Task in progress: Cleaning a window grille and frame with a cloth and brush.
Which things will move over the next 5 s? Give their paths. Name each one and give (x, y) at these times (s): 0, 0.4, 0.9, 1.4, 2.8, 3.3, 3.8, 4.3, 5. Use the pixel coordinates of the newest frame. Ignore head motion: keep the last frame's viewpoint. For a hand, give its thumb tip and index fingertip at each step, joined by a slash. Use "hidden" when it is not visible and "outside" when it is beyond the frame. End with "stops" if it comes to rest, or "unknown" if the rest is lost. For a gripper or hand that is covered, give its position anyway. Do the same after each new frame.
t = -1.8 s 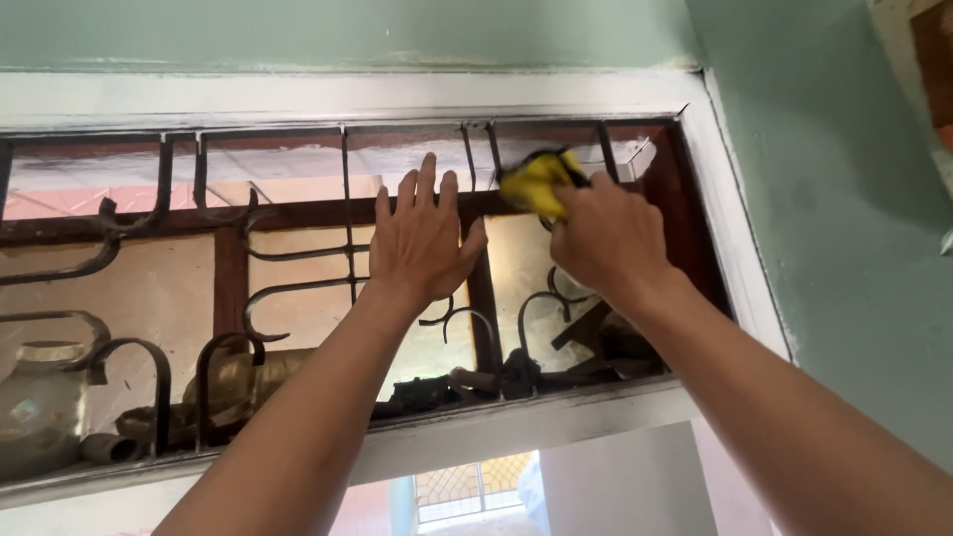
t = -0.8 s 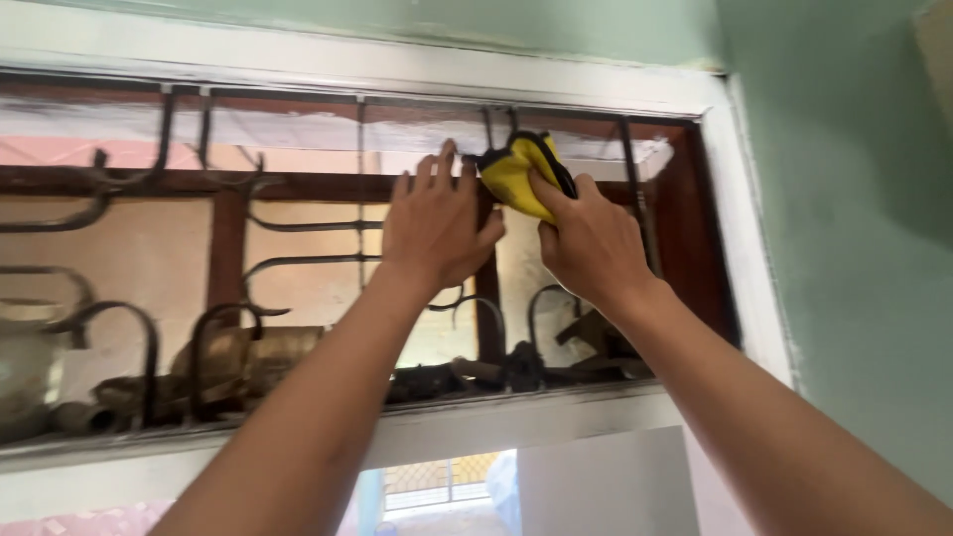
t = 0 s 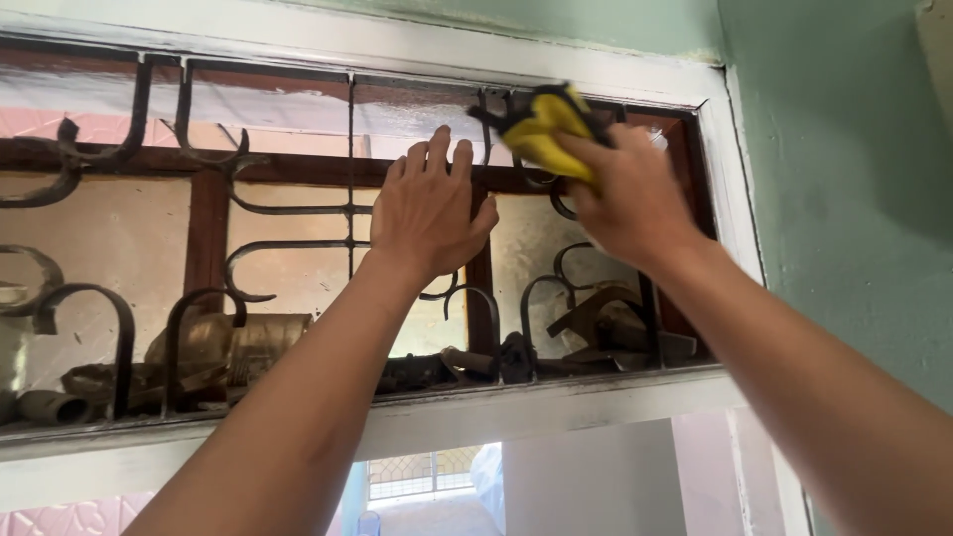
yellow cloth with black trim: (549, 131) (527, 95) (492, 133) (503, 192) (656, 244) (627, 314) (630, 301) (622, 296) (593, 287)
left hand: (493, 200)/(458, 143) (487, 209)/(460, 146) (480, 198)/(453, 135) (478, 216)/(454, 139) (573, 234)/(541, 174) (556, 280)/(545, 238) (536, 280)/(529, 240) (540, 284)/(524, 238) (506, 268)/(499, 220)
right hand: (581, 181)/(560, 138) (561, 130)/(535, 109) (541, 162)/(540, 163) (539, 212)/(534, 198) (697, 272)/(667, 261) (684, 331)/(643, 332) (670, 319)/(646, 318) (665, 319)/(622, 306) (601, 336)/(590, 296)

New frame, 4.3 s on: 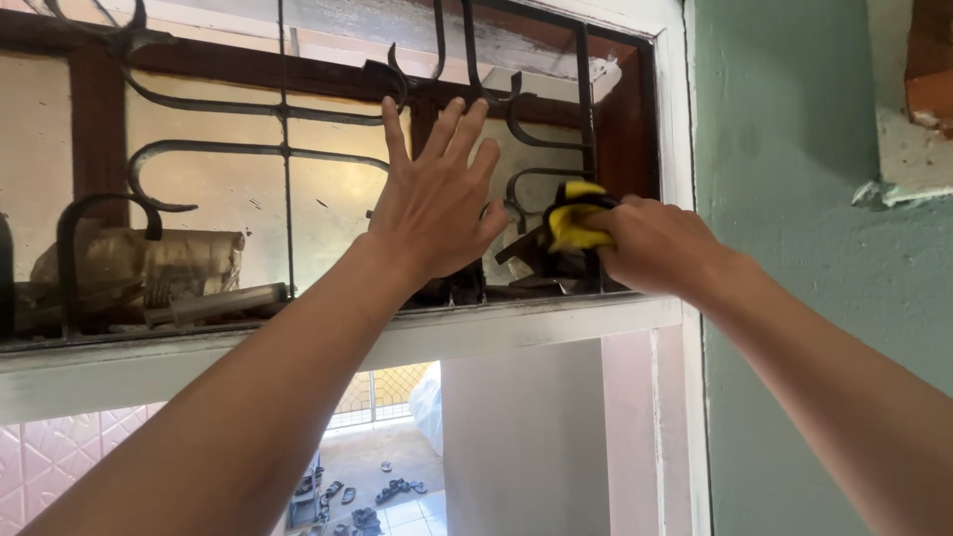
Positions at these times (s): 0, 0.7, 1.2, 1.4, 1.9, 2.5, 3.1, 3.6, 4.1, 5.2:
yellow cloth with black trim: (576, 220) (549, 210) (507, 251) (519, 210) (492, 197) (599, 229) (543, 267) (572, 291) (525, 237) (618, 287)
left hand: (497, 204)/(481, 153) (462, 185)/(456, 129) (451, 194)/(440, 134) (445, 200)/(436, 142) (435, 191)/(432, 136) (446, 191)/(439, 131) (473, 185)/(440, 119) (474, 183)/(446, 121) (467, 187)/(442, 126) (498, 251)/(473, 198)
right hand: (616, 244)/(575, 230) (554, 259)/(545, 219) (544, 297)/(507, 265) (537, 257)/(513, 216) (527, 232)/(489, 206) (600, 224)/(584, 209) (543, 248)/(525, 266) (567, 281)/(552, 300) (525, 239)/(508, 255) (627, 295)/(611, 277)

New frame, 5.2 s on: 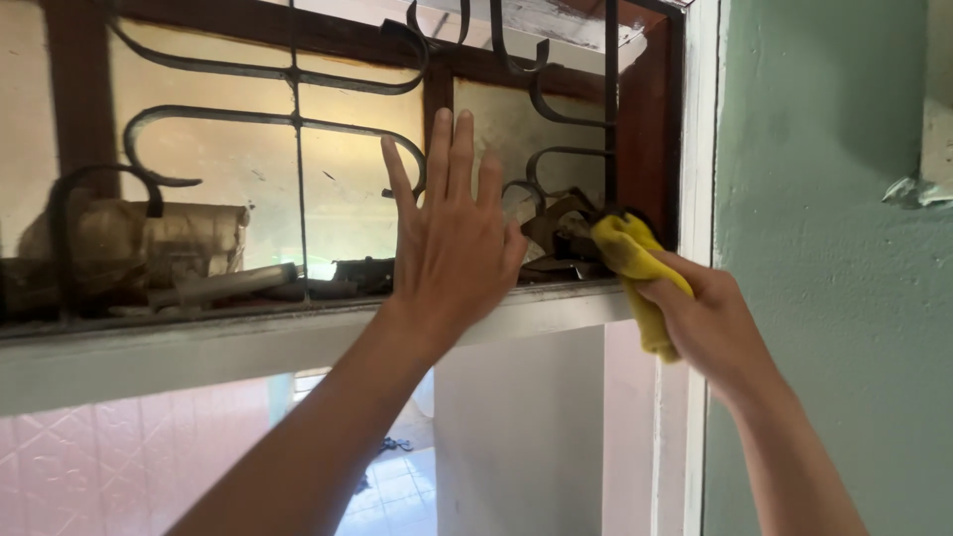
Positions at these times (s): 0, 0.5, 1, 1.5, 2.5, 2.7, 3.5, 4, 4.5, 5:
yellow cloth with black trim: (637, 268) (612, 253) (627, 209) (542, 161) (603, 254) (574, 225) (570, 214) (574, 222) (642, 159) (561, 172)
left hand: (512, 227)/(487, 166) (504, 229)/(489, 172) (483, 210)/(479, 160) (475, 212)/(478, 167) (472, 211)/(473, 165) (473, 210)/(473, 164) (477, 212)/(473, 167) stops
right hand: (647, 278)/(629, 257) (623, 254)/(601, 244) (634, 207)/(614, 206) (570, 197)/(546, 161) (605, 248)/(604, 256) (570, 216)/(570, 213) (561, 205)/(567, 194) (567, 214)/(572, 197) (634, 165)/(644, 148) (585, 207)/(578, 156)

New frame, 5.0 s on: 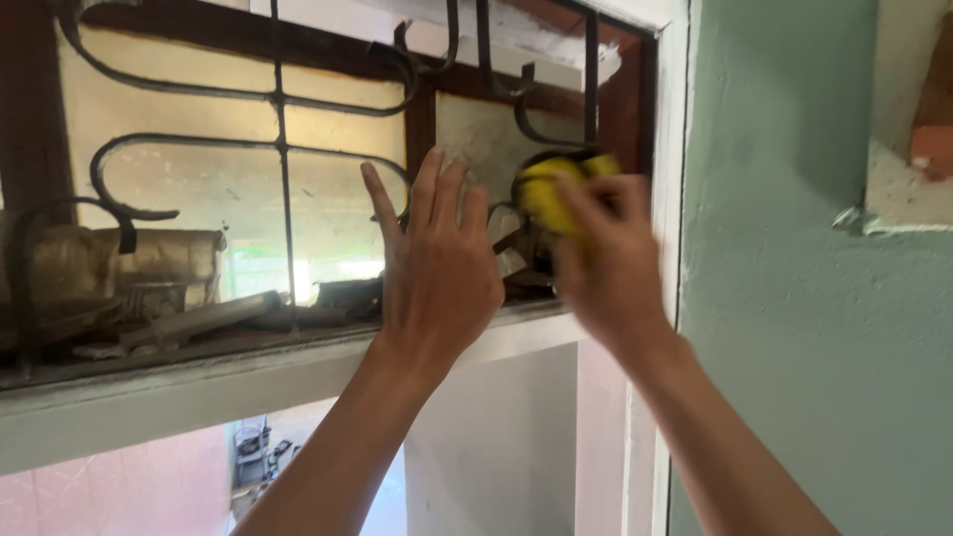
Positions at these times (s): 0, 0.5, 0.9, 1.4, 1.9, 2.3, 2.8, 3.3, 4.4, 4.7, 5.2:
yellow cloth with black trim: (557, 194) (669, 271) (673, 297) (612, 331) (489, 243) (535, 282) (434, 238) (439, 227) (451, 272) (550, 299) (497, 324)
left hand: (470, 238)/(475, 199) (472, 237)/(476, 202) (473, 242)/(482, 212) (471, 238)/(483, 208) (384, 266)/(388, 217) (380, 269)/(381, 211) (369, 266)/(373, 209) (360, 273)/(366, 208) (371, 273)/(374, 227) (370, 267)/(389, 240) (409, 317)/(437, 294)
right hand: (581, 229)/(574, 178) (688, 259)/(670, 238) (696, 286)/(680, 270) (611, 322)/(611, 305) (499, 278)/(503, 235) (524, 287)/(506, 273) (451, 267)/(429, 236) (461, 267)/(452, 254) (482, 314)/(455, 290) (541, 279)/(536, 286) (486, 288)/(477, 278)

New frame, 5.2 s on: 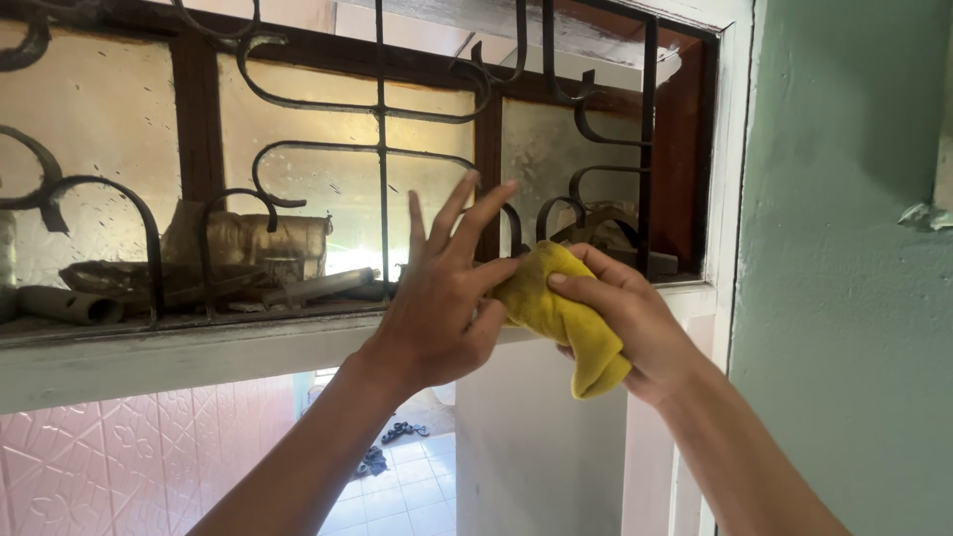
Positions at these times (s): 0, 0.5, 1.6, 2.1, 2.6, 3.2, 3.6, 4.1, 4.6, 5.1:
yellow cloth with black trim: (563, 313) (500, 261) (581, 240) (519, 195) (579, 172) (554, 252) (525, 244) (464, 161) (443, 183) (451, 199)
left hand: (484, 302)/(509, 283) (451, 261)/(461, 251) (446, 265)/(452, 257) (427, 253)/(432, 229) (435, 257)/(438, 234) (460, 266)/(451, 184) (462, 263)/(445, 184) (396, 238)/(378, 172) (406, 243)/(387, 180) (404, 249)/(397, 190)
right hand: (555, 278)/(545, 270) (496, 238)/(494, 232) (568, 245)/(558, 232) (513, 247)/(493, 216) (571, 189)/(568, 153) (555, 297)/(534, 272) (536, 293)/(519, 266) (474, 204)/(444, 175) (458, 215)/(443, 190) (505, 211)/(509, 222)

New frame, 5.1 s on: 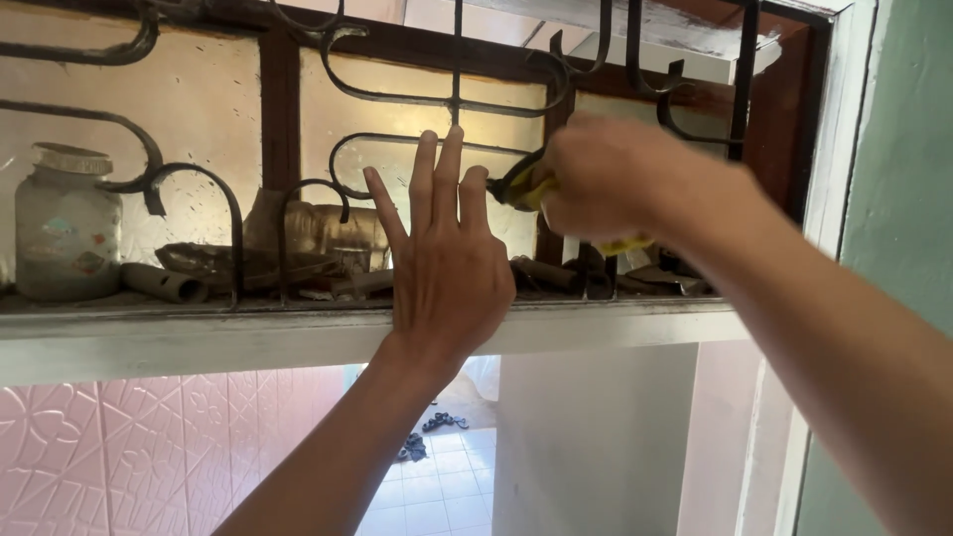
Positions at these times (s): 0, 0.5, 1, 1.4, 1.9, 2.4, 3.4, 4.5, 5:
yellow cloth with black trim: (532, 185) (526, 172) (533, 180) (524, 160) (523, 184) (508, 158) (538, 158) (597, 252) (551, 269)
left hand: (482, 236)/(479, 174) (482, 229)/(479, 172) (487, 231)/(487, 191) (484, 228)/(487, 202) (480, 233)/(491, 211) (476, 235)/(487, 203) (483, 248)/(489, 211) (493, 254)/(492, 236) (505, 276)/(499, 249)
right hand: (591, 198)/(592, 212) (571, 188)/(577, 202) (565, 189)/(536, 200) (551, 167)/(516, 164) (570, 201)/(558, 214) (556, 179)/(515, 183) (589, 175)/(556, 176) (615, 264)/(593, 239) (558, 292)/(545, 259)

